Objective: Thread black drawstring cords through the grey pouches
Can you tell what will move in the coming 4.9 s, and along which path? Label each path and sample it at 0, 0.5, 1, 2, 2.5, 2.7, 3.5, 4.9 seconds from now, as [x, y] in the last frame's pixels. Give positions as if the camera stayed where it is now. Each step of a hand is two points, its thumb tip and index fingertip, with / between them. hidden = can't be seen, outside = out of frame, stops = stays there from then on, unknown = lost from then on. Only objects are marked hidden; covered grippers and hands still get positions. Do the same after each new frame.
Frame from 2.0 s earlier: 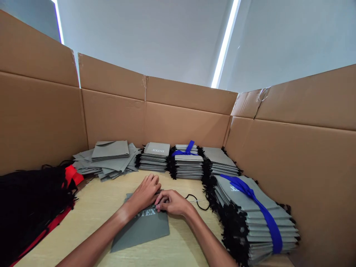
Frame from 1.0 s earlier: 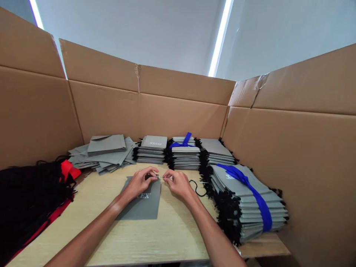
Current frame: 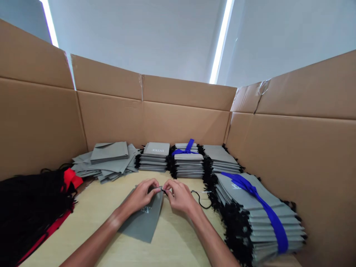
grey INTEX pouch: [142, 218] [141, 216] [142, 214] [138, 213] [146, 220] [149, 221] [163, 202] [163, 210]
black drawstring cord: [199, 199] [198, 198] [197, 198] [176, 197] [195, 200] [194, 199] [191, 206] [216, 221]
thin metal threading needle: [199, 191] [198, 192] [189, 188] [173, 181] hidden hidden hidden hidden
left hand: [159, 187]/[158, 190] [159, 190]/[160, 193] [160, 190]/[162, 192] [154, 184]/[153, 191] [162, 189]/[164, 193] [162, 190]/[165, 192] [147, 176]/[149, 177] [64, 183]/[62, 186]
right hand: [167, 191]/[162, 189] [165, 191]/[162, 192] [165, 190]/[161, 193] [180, 173]/[184, 183] [165, 183]/[164, 188] [164, 186]/[159, 189] [178, 182]/[180, 184] [168, 184]/[167, 187]

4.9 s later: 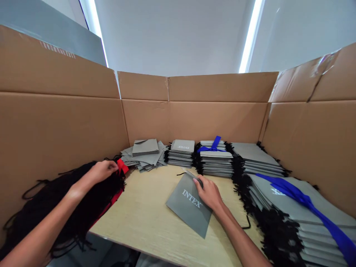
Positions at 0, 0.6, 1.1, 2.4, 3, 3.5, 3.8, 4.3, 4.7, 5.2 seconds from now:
grey INTEX pouch: [191, 203] [189, 206] [190, 206] [191, 203] [191, 205] [191, 204] [194, 203] [197, 205] [191, 198] [186, 197]
black drawstring cord: [248, 223] [248, 223] [248, 223] [248, 223] [248, 223] [248, 223] [248, 223] [231, 210] [225, 209] [217, 208]
black drawstring cord: hidden hidden [104, 120] [151, 178] [150, 177] [147, 178] [147, 177] [149, 178] [146, 178] [145, 177]
left hand: [118, 169]/[117, 171] [125, 184]/[122, 187] [94, 73]/[92, 78] [181, 170]/[181, 172] [182, 171]/[182, 171] [176, 170]/[178, 169] [181, 174]/[180, 167] [183, 183]/[188, 178] [178, 177]/[183, 178] [174, 177]/[181, 177]

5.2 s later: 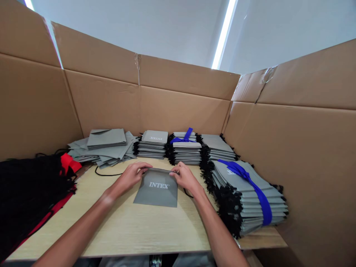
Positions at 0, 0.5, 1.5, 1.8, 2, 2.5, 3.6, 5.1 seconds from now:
grey INTEX pouch: [158, 188] [159, 189] [136, 178] [132, 175] [137, 175] [150, 185] [150, 188] [139, 182]
black drawstring cord: [186, 194] [189, 192] [168, 177] [161, 171] [163, 172] [183, 197] [186, 198] [154, 200]
black drawstring cord: [107, 174] [106, 175] [94, 169] [88, 172] [90, 170] [103, 171] [103, 176] [113, 171]
thin metal threading needle: hidden hidden [176, 163] [173, 159] hidden hidden hidden [161, 171]
left hand: [145, 170]/[153, 169] [149, 169]/[153, 169] [131, 157]/[129, 159] [125, 155]/[123, 158] [129, 156]/[127, 157] [146, 163]/[146, 163] [149, 166]/[147, 170] [149, 167]/[145, 164]
right hand: [171, 174]/[170, 175] [172, 171]/[175, 172] [184, 161]/[187, 167] [183, 162]/[185, 167] [181, 169]/[180, 171] [168, 166]/[166, 166] [167, 170]/[166, 169] [166, 168]/[162, 170]

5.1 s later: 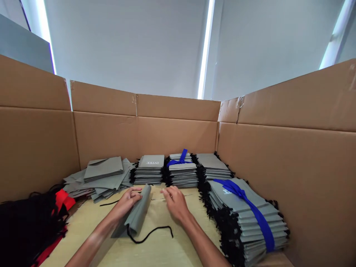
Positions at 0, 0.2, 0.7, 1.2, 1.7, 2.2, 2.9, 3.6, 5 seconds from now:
grey INTEX pouch: [135, 214] [138, 219] [111, 230] [111, 224] [114, 222] [112, 230] stops
black drawstring cord: [150, 233] [131, 255] [150, 218] [151, 224] [151, 224] [148, 206] [152, 208] [154, 206] [140, 205]
black drawstring cord: [109, 203] [99, 211] [70, 235] [71, 237] [70, 239] [59, 250] stops
thin metal threading needle: [158, 199] [172, 196] [159, 199] [169, 199] [172, 199] [182, 198] [182, 204] [181, 205] [158, 189]
left hand: [145, 195]/[142, 192] [142, 198]/[147, 194] [132, 199]/[132, 201] [143, 199]/[144, 212] [141, 204]/[136, 220] [158, 235]/[157, 241] [156, 198]/[155, 202] [155, 197]/[155, 197] [137, 192]/[123, 192]
right hand: [162, 194]/[159, 197] [171, 195]/[169, 193] [169, 197]/[167, 198] [160, 200]/[158, 201] [161, 201]/[160, 203] [166, 195]/[164, 195] [160, 197]/[157, 199] [157, 202]/[155, 203] [170, 191]/[168, 193]

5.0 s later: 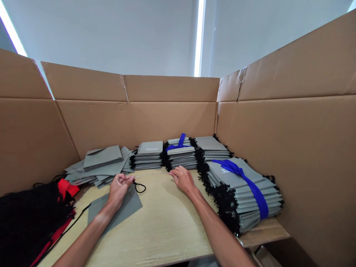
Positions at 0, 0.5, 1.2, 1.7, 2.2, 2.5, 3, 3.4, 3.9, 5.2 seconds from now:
black drawstring cord: [141, 188] [139, 188] [140, 188] [140, 189] [132, 187] stops
thin metal threading needle: [157, 173] [157, 174] [157, 174] [159, 176] [148, 182] [144, 184] [145, 183] [148, 182] [149, 181] [145, 185]
left hand: [137, 176]/[124, 178] [135, 177]/[121, 179] [136, 177]/[121, 179] [138, 179]/[125, 179] [125, 173]/[123, 172] [122, 174]/[121, 172] [122, 174]/[121, 172] [123, 172]/[121, 172] [124, 175]/[122, 173] [122, 175]/[120, 175]
right hand: [169, 174]/[168, 176] [169, 175]/[167, 177] [170, 175]/[168, 177] [173, 175]/[169, 175] [161, 188]/[154, 188] [156, 189]/[151, 189] [157, 189]/[151, 189] [160, 186]/[156, 190] [160, 186]/[158, 188] [159, 189]/[153, 191]

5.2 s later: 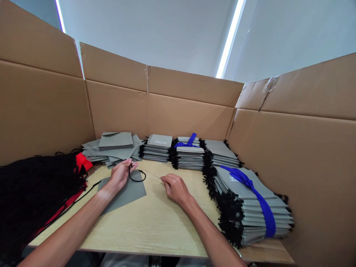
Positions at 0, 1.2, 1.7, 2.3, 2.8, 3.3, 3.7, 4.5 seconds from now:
grey INTEX pouch: [122, 192] [122, 192] [120, 195] [140, 204] [139, 204] [140, 206] [140, 203] [143, 201]
black drawstring cord: [137, 175] [161, 179] [158, 182] [169, 204] [165, 203] [170, 199] [169, 200] [167, 198]
thin metal threading needle: [153, 175] hidden [204, 190] stops
left hand: [131, 161]/[131, 161] [168, 169]/[168, 168] [135, 177]/[138, 175] [160, 186]/[161, 186] [159, 184]/[159, 187] [161, 183]/[162, 181] [161, 180]/[161, 181] [162, 180]/[161, 181]
right hand: [164, 182]/[158, 182] [163, 173]/[163, 168] [173, 177]/[169, 173] [169, 193]/[161, 192] [165, 191]/[157, 189] [170, 190]/[163, 186] [169, 190]/[164, 186] [166, 186]/[164, 184]

